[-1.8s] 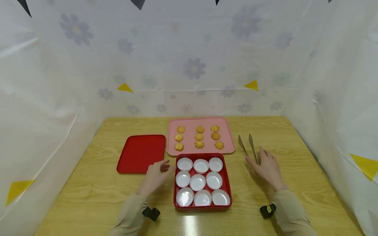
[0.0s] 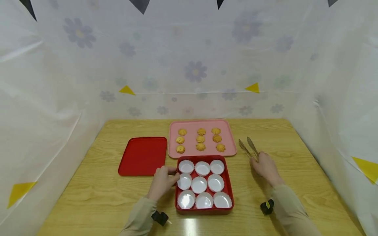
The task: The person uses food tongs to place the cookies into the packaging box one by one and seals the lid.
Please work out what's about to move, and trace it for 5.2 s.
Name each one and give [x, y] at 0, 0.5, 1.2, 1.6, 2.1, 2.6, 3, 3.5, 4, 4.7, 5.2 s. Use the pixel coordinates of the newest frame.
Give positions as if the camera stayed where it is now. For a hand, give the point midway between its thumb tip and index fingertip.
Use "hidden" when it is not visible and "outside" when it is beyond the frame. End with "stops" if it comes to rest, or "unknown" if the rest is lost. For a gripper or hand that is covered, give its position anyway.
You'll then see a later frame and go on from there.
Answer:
metal food tongs: [250, 150] [246, 149] [235, 151] [233, 151] [232, 150] [232, 151] [233, 151] [229, 148] [214, 156] [205, 165] [203, 166]
golden butter cookie: [221, 148] [221, 148] [221, 148] [221, 148] [221, 147] [221, 147] [221, 147] [216, 140] [199, 151] [189, 165] [189, 166]
right hand: [256, 160] [252, 157] [241, 157] [238, 156] [237, 155] [237, 154] [237, 154] [235, 153] [223, 164] [213, 171] [208, 169]

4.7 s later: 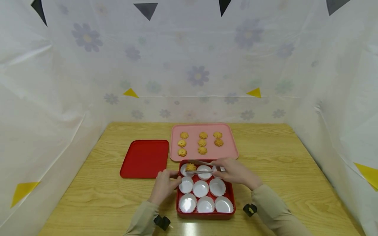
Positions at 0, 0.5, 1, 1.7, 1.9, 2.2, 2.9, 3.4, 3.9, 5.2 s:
metal food tongs: [207, 168] [205, 169] [204, 169] [214, 158] [220, 154] [227, 150] [228, 149] stops
right hand: [215, 174] [209, 172] [209, 173] [219, 166] [224, 161] [231, 157] [233, 157] [233, 155] [231, 154] [232, 152]

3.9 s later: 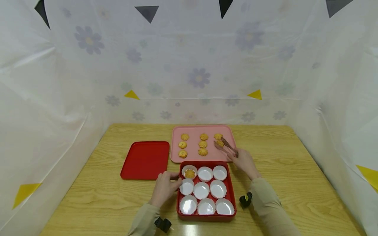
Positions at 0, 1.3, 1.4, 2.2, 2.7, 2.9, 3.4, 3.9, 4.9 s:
metal food tongs: [227, 148] [228, 148] [229, 148] [231, 157] [226, 166] [224, 167] [221, 171] [219, 171] [225, 154]
golden butter cookie: [220, 143] [220, 142] [220, 142] [215, 150] [208, 163] [207, 166] [206, 171] [205, 171] [204, 175]
right hand: [231, 156] [233, 154] [233, 154] [235, 163] [232, 171] [230, 171] [228, 176] [227, 177] [231, 160]

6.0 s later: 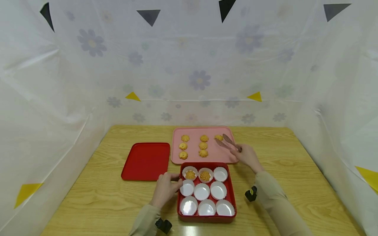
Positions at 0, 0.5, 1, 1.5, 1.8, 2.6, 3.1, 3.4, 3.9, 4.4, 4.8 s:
metal food tongs: [229, 144] [228, 141] [226, 140] [226, 140] [226, 140] [229, 143] [233, 147] [237, 150] [241, 158] [237, 166] [235, 168]
golden butter cookie: [219, 138] [219, 138] [219, 138] [219, 137] [219, 137] [220, 139] [222, 141] [224, 143] [224, 154] [221, 167] [220, 171]
right hand: [234, 148] [232, 149] [231, 146] [231, 145] [231, 146] [234, 149] [238, 152] [242, 156] [248, 163] [244, 167] [240, 169]

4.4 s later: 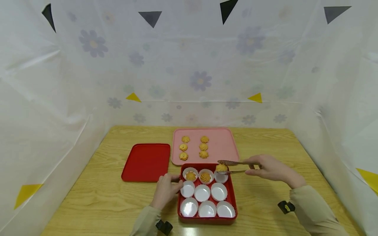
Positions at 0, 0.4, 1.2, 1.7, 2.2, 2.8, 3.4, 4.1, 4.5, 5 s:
metal food tongs: [238, 167] [236, 170] [232, 171] [231, 171] [233, 170] [231, 161] [224, 156] [216, 155] [214, 154] [213, 154]
golden butter cookie: [221, 168] [221, 172] [221, 174] [219, 176] stops
right hand: [245, 168] [241, 170] [238, 173] [238, 174] [239, 172] [237, 166] [228, 162] [223, 161] stops

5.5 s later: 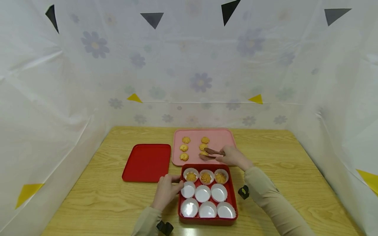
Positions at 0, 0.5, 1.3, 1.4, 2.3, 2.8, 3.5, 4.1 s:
metal food tongs: [213, 155] [214, 155] [215, 154] [215, 155] [215, 157] [216, 156] [219, 156] [221, 162]
right hand: [219, 160] [221, 161] [220, 161] [220, 161] [221, 163] [222, 159] [224, 158] [226, 166]

